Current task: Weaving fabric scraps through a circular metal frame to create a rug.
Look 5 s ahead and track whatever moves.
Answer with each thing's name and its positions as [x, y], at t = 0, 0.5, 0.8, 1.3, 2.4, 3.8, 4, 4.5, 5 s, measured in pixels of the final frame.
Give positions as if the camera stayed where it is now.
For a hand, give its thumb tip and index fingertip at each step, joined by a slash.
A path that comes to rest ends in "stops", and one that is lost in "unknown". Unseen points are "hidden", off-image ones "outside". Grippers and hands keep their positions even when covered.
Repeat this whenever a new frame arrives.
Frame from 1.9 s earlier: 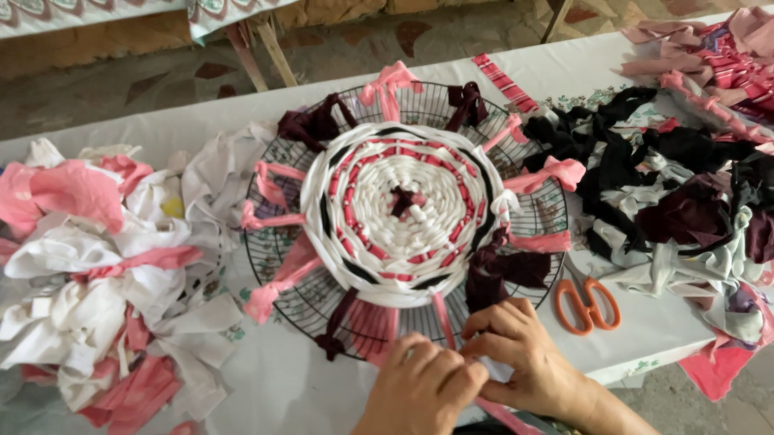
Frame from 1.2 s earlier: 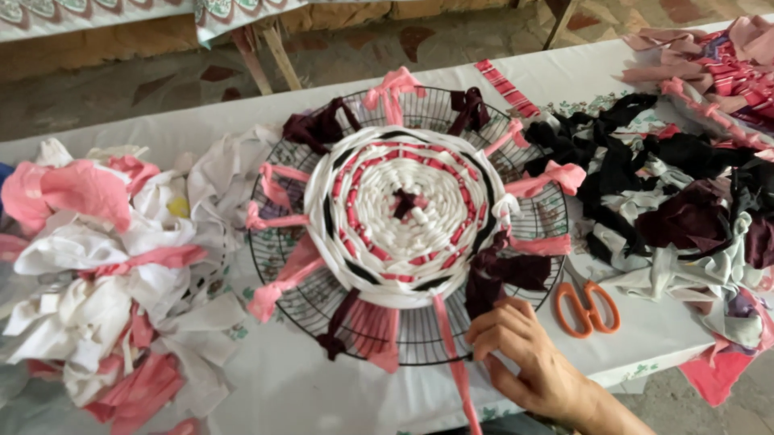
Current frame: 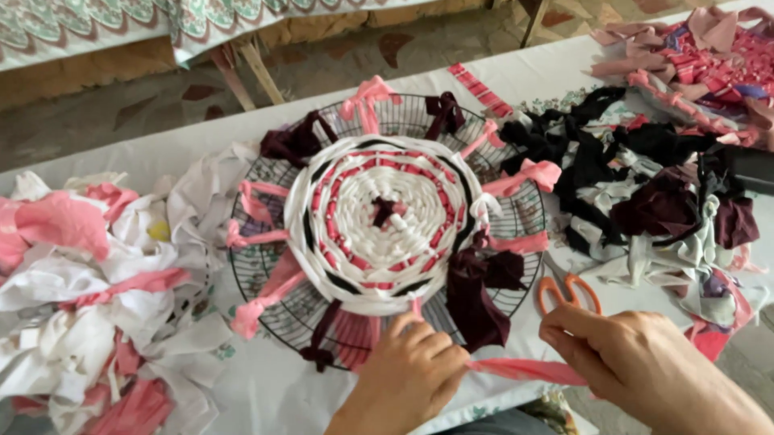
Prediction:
long pink fabric strip: [508, 369] [476, 391] [416, 325] [491, 357] [512, 316] [547, 283] [562, 286] [465, 292] [468, 292]
dark maroon fabric strip: [474, 312] [480, 320] [472, 323] [446, 314] [465, 298] [443, 287] [449, 306] [440, 308] [458, 284]
left hand: [461, 374]/[459, 365] [457, 372]/[455, 342] [462, 367]/[451, 372] [456, 361]/[435, 378] [436, 343]/[420, 341] [437, 321]/[432, 282] [450, 342]/[442, 326] [445, 332]/[421, 318] [422, 320]/[404, 330]
right hand: [556, 344]/[559, 349] [502, 340]/[497, 324] [481, 403]/[496, 403] [533, 362]/[518, 350] [584, 302]/[551, 312] [461, 295]/[443, 262] [470, 309]/[447, 259] [466, 313]/[455, 267] [468, 313]/[462, 274]

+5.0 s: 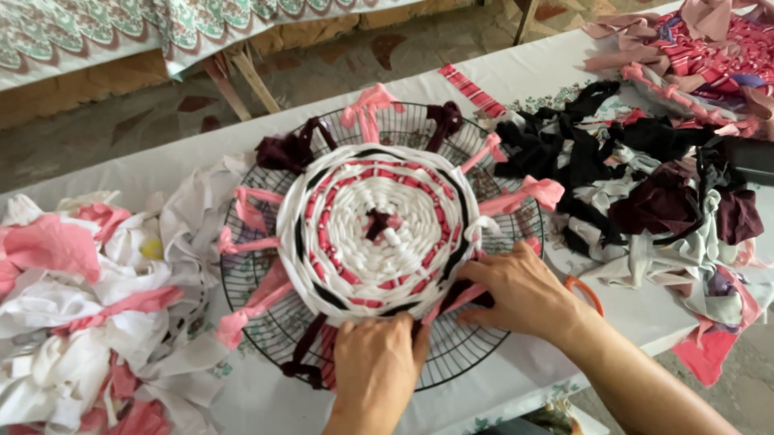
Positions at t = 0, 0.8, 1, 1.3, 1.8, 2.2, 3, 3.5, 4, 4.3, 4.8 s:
long pink fabric strip: [467, 296] [449, 304] [430, 308] [450, 307] [433, 310] [465, 309] stops
dark maroon fabric strip: [450, 297] [396, 322] [401, 325] [392, 324] [404, 336] [423, 327] [449, 345] [458, 334] [463, 278] [452, 271] [439, 282]
left hand: [420, 328]/[403, 339] [384, 340]/[376, 319] [378, 341]/[370, 333] [371, 342]/[364, 328] [395, 360]/[379, 355] [440, 335]/[436, 315] [416, 313]/[419, 313] [422, 324]/[414, 301] [422, 307]/[415, 298] [415, 300]/[407, 288] [417, 307]/[410, 293]
right hand: [467, 319]/[460, 278] [465, 312]/[435, 289] [473, 316]/[431, 302] [472, 313]/[439, 292] [466, 321]/[443, 310] [447, 348]/[445, 297] [485, 380]/[475, 372] [502, 352]/[483, 355] [490, 269]/[483, 248] [477, 252]/[468, 228] [458, 270]/[444, 267]

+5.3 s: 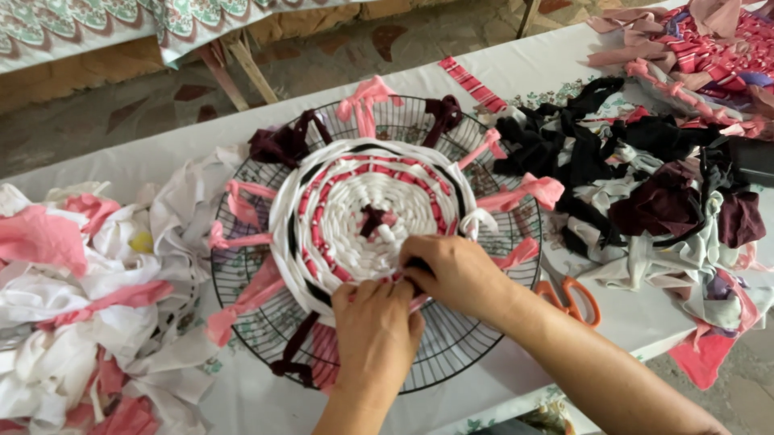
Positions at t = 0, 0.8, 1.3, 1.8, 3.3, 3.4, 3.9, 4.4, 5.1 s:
long pink fabric strip: [418, 301] [520, 327] [520, 327] [520, 327] [453, 355] [447, 356] [434, 325] [417, 331] [390, 414]
dark maroon fabric strip: [416, 268] [422, 272] [430, 287] [424, 289] [442, 345] [442, 345] [446, 350] [429, 363] [404, 369]
left hand: [413, 310]/[407, 301] [414, 318]/[411, 302] [409, 308]/[409, 292] [419, 312]/[413, 309] [434, 392]/[420, 390] [431, 354]/[416, 335] [423, 365]/[433, 330] [398, 357]/[402, 327] [403, 312]/[405, 311]
right hand: [413, 274]/[408, 263] [424, 288]/[419, 288] [426, 305]/[423, 299] [424, 299]/[417, 300] [458, 417]/[463, 412] [457, 423]/[457, 417] [448, 369]/[460, 347] [437, 412]/[453, 401] [406, 410]/[411, 400]

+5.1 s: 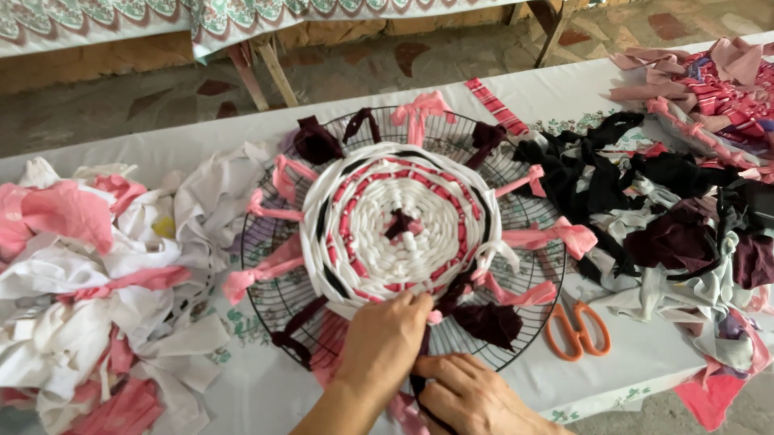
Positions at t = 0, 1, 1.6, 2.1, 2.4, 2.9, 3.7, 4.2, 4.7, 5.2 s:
long pink fabric strip: [405, 411] [432, 338] [434, 332] [432, 326] [398, 338] [399, 335] [407, 330] [411, 327] stops
dark maroon fabric strip: [421, 369] [428, 312] [444, 337] [463, 337] [480, 322] [488, 321] [466, 333] [458, 322] [440, 316] [446, 318]
left hand: [419, 314]/[420, 313] [427, 352]/[425, 338] [428, 357]/[429, 322] [417, 360]/[412, 349] [382, 352]/[381, 348] [364, 347]/[370, 344] [424, 311]/[430, 299] [400, 339]/[400, 324] [405, 347]/[408, 338] [394, 352]/[400, 345]
right hand: [420, 409]/[426, 400] [439, 314]/[432, 289] [450, 365]/[461, 356] [479, 339]/[463, 325] [502, 311]/[487, 309] [519, 306]/[503, 297] [471, 310]/[452, 287] [467, 345]/[476, 318] [471, 331]/[461, 323] [478, 324]/[472, 323]

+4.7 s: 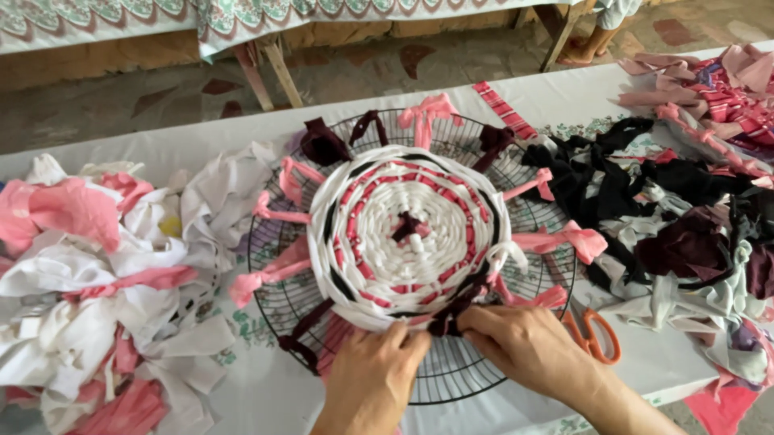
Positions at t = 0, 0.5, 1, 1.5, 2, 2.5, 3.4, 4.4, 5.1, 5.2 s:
long pink fabric strip: [418, 324] [423, 327] hidden hidden hidden hidden [405, 338] [434, 382] [439, 335] [447, 341]
dark maroon fabric strip: [450, 320] [455, 322] [460, 323] [449, 323] [447, 331] [452, 322] [475, 326] [405, 321] [415, 366] [416, 356]
left hand: [413, 352]/[417, 342] [401, 355]/[408, 349] [437, 336]/[435, 320] [431, 334]/[431, 327] [435, 344]/[431, 333] [405, 325]/[406, 316] [389, 363]/[385, 338] [428, 331]/[430, 332] [441, 363]/[433, 353] [438, 359]/[434, 346]
right hand: [481, 336]/[470, 328] [487, 329]/[481, 328] [471, 352]/[466, 348] [464, 338]/[464, 336] [472, 337]/[464, 330] [475, 332]/[463, 305] [490, 345]/[480, 326] [455, 408]/[444, 393] [435, 326]/[430, 312] [440, 345]/[428, 324]

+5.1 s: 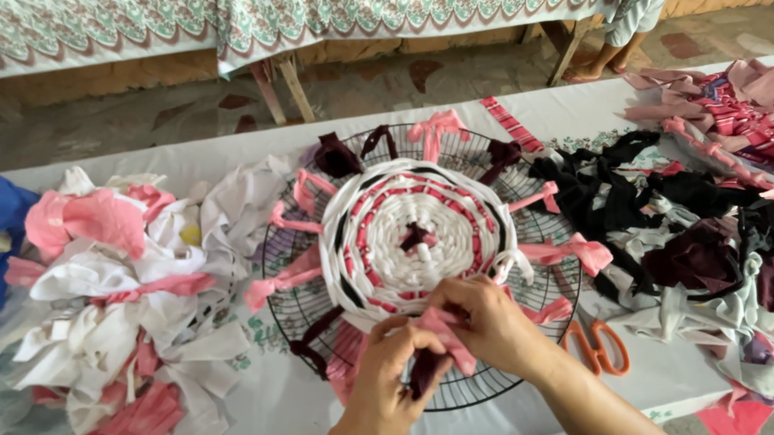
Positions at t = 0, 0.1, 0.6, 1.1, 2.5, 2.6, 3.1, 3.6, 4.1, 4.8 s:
long pink fabric strip: [447, 338] [456, 344] [439, 321] [482, 358] [461, 357] [463, 376] [459, 368] [451, 369] [458, 366] [468, 338]
dark maroon fabric strip: [424, 366] [425, 357] [401, 323] [401, 352] [466, 313] [368, 342] [370, 334] [418, 338] [428, 343] [418, 340]
left hand: [450, 364]/[442, 353] [447, 360]/[443, 346] [421, 327]/[420, 314] [415, 351]/[405, 344] [440, 353]/[445, 320] [444, 341]/[447, 330] [438, 339]/[442, 334] [398, 350]/[393, 338] [407, 353]/[403, 337] [404, 328]/[389, 342]
right hand: [444, 328]/[439, 315] [448, 346]/[437, 326] [462, 341]/[473, 301] [538, 385]/[542, 381] [470, 381]/[479, 374] [468, 400]/[470, 385] [472, 337]/[459, 325] [466, 364]/[487, 355] [468, 380]/[472, 358] [488, 339]/[514, 345]

